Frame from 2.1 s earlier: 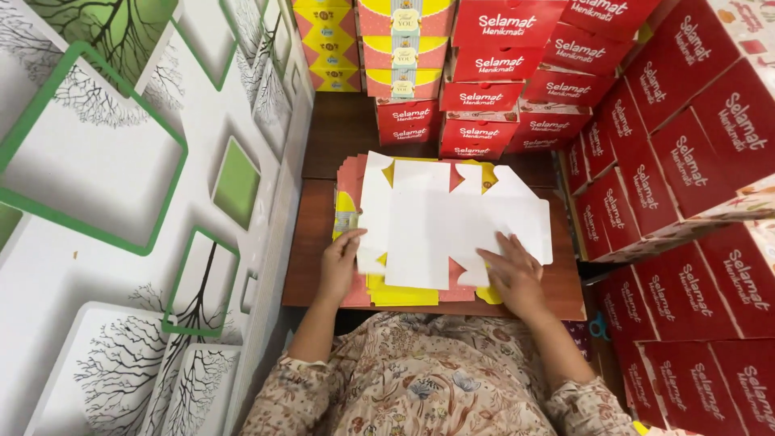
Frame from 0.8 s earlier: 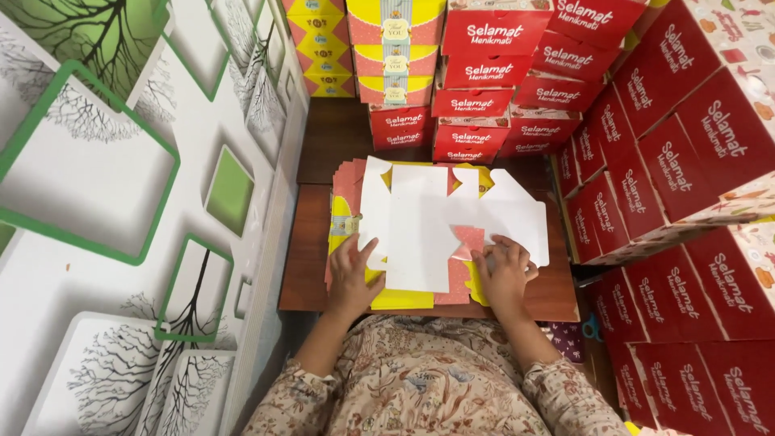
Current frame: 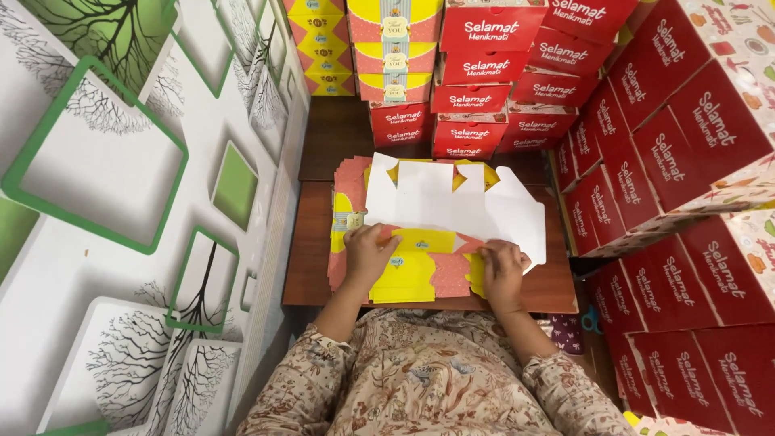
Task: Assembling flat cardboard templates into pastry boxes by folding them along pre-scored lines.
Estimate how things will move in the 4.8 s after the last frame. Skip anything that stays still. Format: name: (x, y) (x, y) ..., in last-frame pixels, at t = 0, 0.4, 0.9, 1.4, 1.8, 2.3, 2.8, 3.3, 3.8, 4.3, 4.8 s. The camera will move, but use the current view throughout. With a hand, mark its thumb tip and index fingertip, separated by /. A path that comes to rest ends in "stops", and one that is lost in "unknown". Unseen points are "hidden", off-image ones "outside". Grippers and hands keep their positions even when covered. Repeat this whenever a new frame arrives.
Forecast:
yellow and pink cardboard pastry box: (446, 214) (444, 210) (442, 210) (443, 212) (440, 213) (437, 208) (436, 206) (441, 205) (408, 244) (403, 230) (405, 228)
left hand: (399, 238)/(388, 236) (396, 243)/(388, 238) (408, 242)/(407, 232) (408, 243)/(405, 238) (378, 243)/(382, 238) (404, 242)/(407, 237) (407, 243)/(412, 235) (421, 253)/(431, 242) (367, 199)/(349, 176) (442, 261)/(442, 236) (432, 280)/(446, 251)
right hand: (479, 247)/(482, 251) (474, 243)/(474, 250) (463, 249)/(458, 244) (449, 254)/(440, 252) (447, 242)/(443, 239) (447, 246)/(434, 241) (446, 249)/(433, 239) (445, 249)/(436, 229) (489, 231)/(491, 217) (481, 249)/(484, 227) (477, 250)/(470, 234)

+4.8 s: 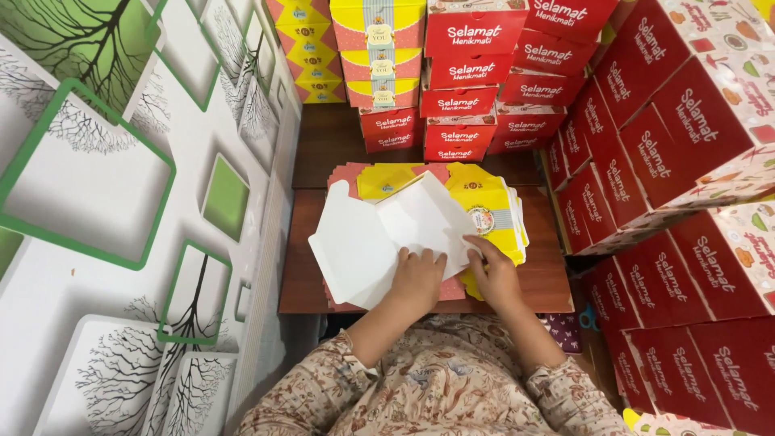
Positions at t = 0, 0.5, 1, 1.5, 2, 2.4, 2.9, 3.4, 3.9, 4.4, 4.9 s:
yellow and pink cardboard pastry box: (400, 233) (395, 226) (395, 224) (394, 222) (395, 218) (399, 217) (405, 220) (430, 233) (435, 218) (434, 213) (440, 241)
left hand: (427, 284)/(441, 254) (414, 259)/(423, 249) (420, 250)/(425, 251) (422, 255)/(427, 249) (400, 272)/(409, 266) (408, 249)/(408, 250) (416, 256)/(420, 250) (382, 242)/(384, 224) (409, 221)/(383, 207) (384, 194)/(381, 183) (395, 244)/(400, 213)
right hand: (472, 253)/(464, 236) (487, 253)/(475, 248) (466, 254)/(458, 253) (445, 252)/(437, 256) (441, 244)/(439, 241) (440, 245)/(437, 248) (438, 253)/(436, 253) (468, 236)/(472, 231) (473, 214)/(493, 199) (499, 189)/(512, 167) (481, 236)/(489, 226)

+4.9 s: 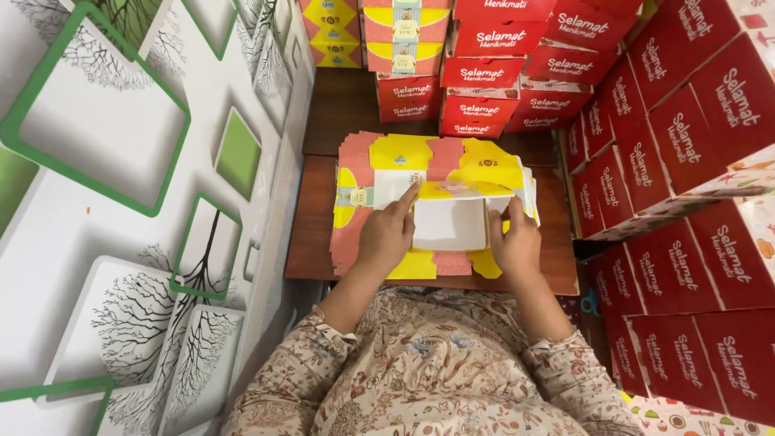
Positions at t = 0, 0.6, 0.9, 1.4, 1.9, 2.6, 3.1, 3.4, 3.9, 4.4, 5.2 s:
yellow and pink cardboard pastry box: (453, 216) (456, 215) (453, 219) (455, 212) (455, 209) (452, 213) (451, 210) (453, 211) (457, 208) (547, 155) (549, 137)
left hand: (408, 215)/(416, 183) (418, 231)/(416, 201) (415, 239)/(412, 208) (432, 239)/(428, 206) (418, 236)/(429, 222) (415, 239)/(426, 225) (413, 241)/(424, 225) (414, 243)/(417, 216) (414, 242)/(410, 212) (412, 245)/(420, 227) (409, 242)/(416, 235)
right hand: (494, 214)/(503, 203) (482, 237)/(497, 200) (485, 243)/(491, 206) (480, 254)/(484, 211) (481, 244)/(480, 233) (482, 247)/(475, 237) (479, 247)/(476, 235) (480, 249)/(477, 238) (486, 245)/(484, 238) (571, 190)/(570, 180) (536, 186)/(567, 156)

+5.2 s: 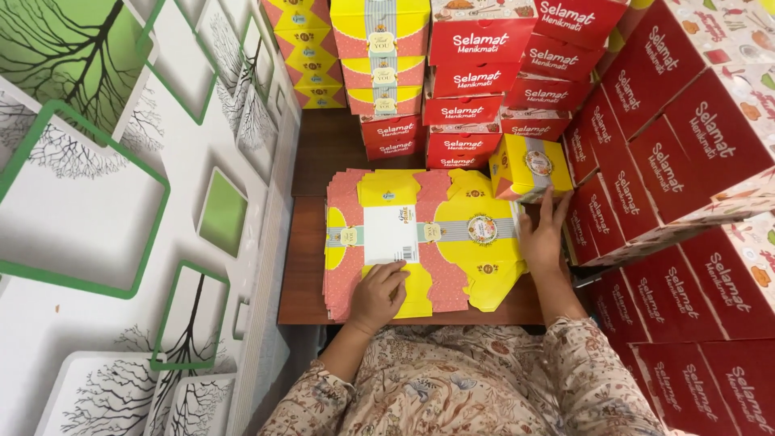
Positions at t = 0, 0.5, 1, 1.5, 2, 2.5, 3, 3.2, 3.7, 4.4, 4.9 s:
yellow and pink cardboard pastry box: (532, 168) (528, 165) (529, 160) (525, 150) stops
yellow and pink cardboard box template: (426, 235) (426, 235) (426, 235) (426, 235) (426, 235) (426, 235) (426, 235) (424, 240) (434, 229) (443, 236) (430, 240)
left hand: (401, 283)/(407, 276) (400, 284)/(407, 277) (400, 283)/(407, 276) (400, 283)/(406, 277) (399, 284)/(406, 277) (385, 262)/(366, 240) (386, 264)/(344, 235) (385, 263)/(345, 235) (369, 251)/(323, 226) (376, 233)/(359, 203) (415, 259)/(407, 231)
right hand: (524, 216)/(551, 186) (503, 223)/(525, 200) (496, 212)/(523, 178) (495, 193)/(507, 163) (490, 196)/(513, 165) (489, 248)/(525, 232) (491, 253)/(518, 240) (496, 254)/(521, 241) (532, 239)/(550, 225) (522, 217)/(544, 192) (428, 267)/(434, 243)

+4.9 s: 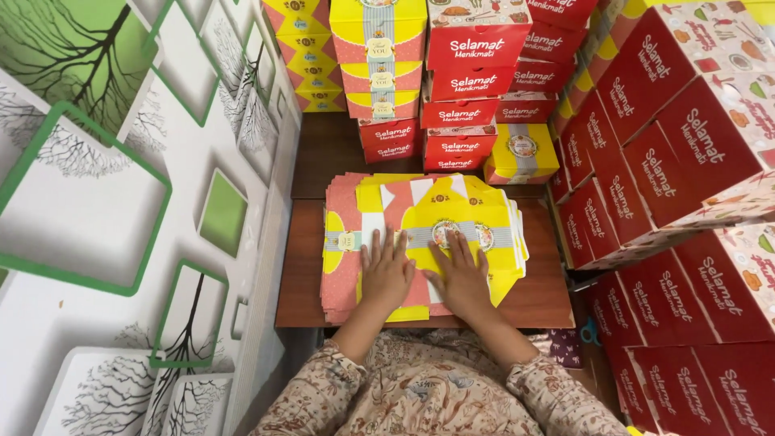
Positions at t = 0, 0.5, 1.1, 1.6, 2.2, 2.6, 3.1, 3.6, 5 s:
yellow and pink cardboard box template: (426, 242) (424, 240) (425, 241) (421, 241) (439, 234) (415, 237) (449, 230) stops
left hand: (412, 261)/(404, 233) (409, 260)/(402, 235) (412, 241)/(391, 220) (408, 236)/(392, 214) (412, 244)/(401, 219) (409, 245)/(401, 218) (413, 259)/(433, 241) (384, 257)/(384, 240) (372, 248)/(364, 220)
right hand: (425, 269)/(431, 245) (430, 237)/(435, 216) (430, 233)/(442, 210) (425, 279)/(429, 245) (505, 221)/(509, 233) (421, 249)/(447, 258) (519, 240)/(568, 212) (476, 253)/(476, 256) (440, 255)/(440, 230)

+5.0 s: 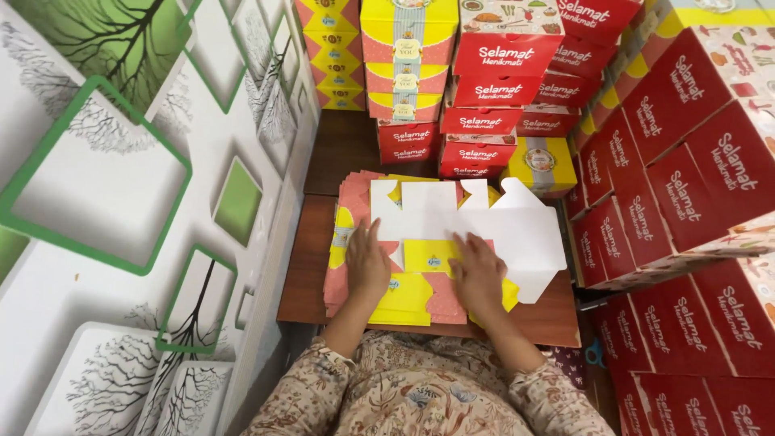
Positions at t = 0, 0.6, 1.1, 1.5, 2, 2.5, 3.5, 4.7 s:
yellow and pink cardboard box template: (460, 233) (469, 230) (464, 234) (461, 236) (477, 236) (476, 235) (468, 233) (464, 234)
left hand: (384, 248)/(378, 220) (403, 201)/(407, 205) (405, 225)/(374, 190) (414, 227)/(405, 219) (470, 211)/(460, 204) (461, 236)/(464, 211) (385, 257)/(377, 236) (434, 253)/(421, 260)
right hand: (452, 262)/(454, 237) (447, 261)/(445, 241) (448, 262)/(449, 241) (447, 262)/(446, 241) (448, 261)/(449, 245) (449, 264)/(461, 240) (448, 263)/(463, 250) (497, 272)/(506, 263)

